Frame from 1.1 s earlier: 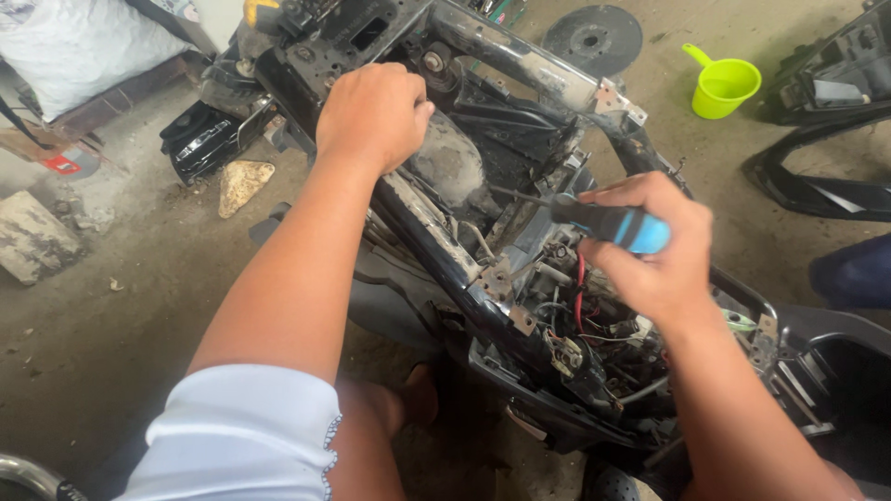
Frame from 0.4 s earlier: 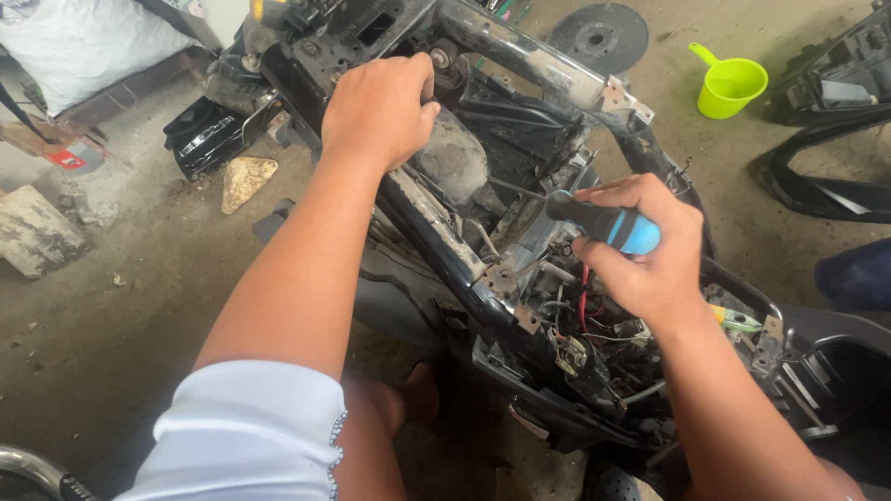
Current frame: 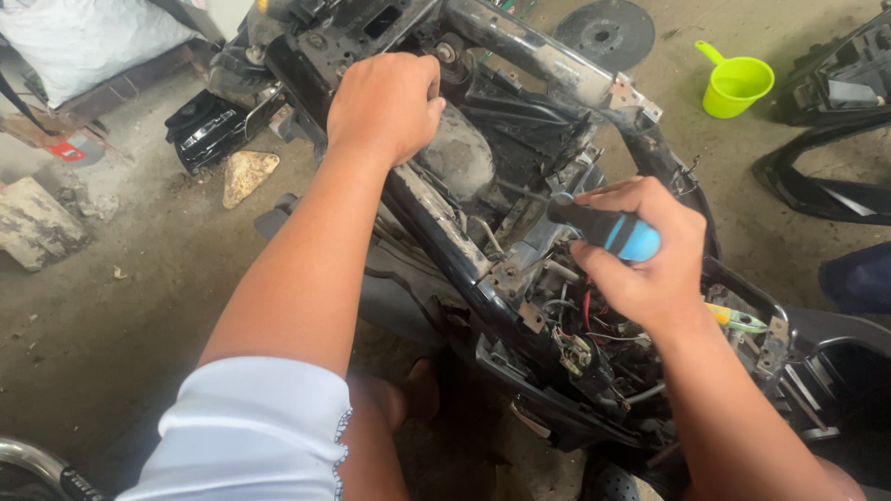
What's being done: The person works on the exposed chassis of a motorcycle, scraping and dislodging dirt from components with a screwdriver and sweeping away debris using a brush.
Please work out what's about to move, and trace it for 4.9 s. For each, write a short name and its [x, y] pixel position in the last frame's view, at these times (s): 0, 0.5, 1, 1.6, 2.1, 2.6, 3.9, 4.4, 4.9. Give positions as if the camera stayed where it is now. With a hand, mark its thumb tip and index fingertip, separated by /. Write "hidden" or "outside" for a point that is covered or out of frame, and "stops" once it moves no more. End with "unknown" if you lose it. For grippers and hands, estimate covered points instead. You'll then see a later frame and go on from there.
blue and black screwdriver: [578, 216] [581, 207] [589, 210] [578, 215] [575, 209] [582, 214] [631, 196] [593, 216] [555, 235]
right hand: [577, 242]/[593, 208] [588, 236]/[604, 201] [589, 235]/[606, 203] [575, 238]/[595, 206] [575, 236]/[594, 204] [581, 240]/[598, 207] [636, 210]/[660, 182] [587, 225]/[617, 202] [546, 249]/[577, 225]

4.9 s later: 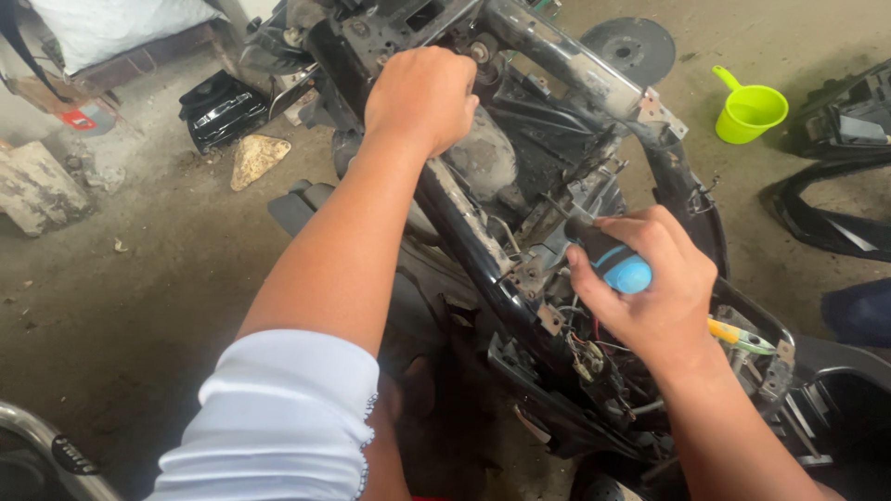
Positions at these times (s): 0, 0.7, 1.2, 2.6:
blue and black screwdriver: [588, 237] [578, 242] [577, 231] [622, 217]
right hand: [576, 250]/[611, 229] [562, 250]/[595, 234] [557, 243]/[590, 226] [613, 225]/[641, 214]

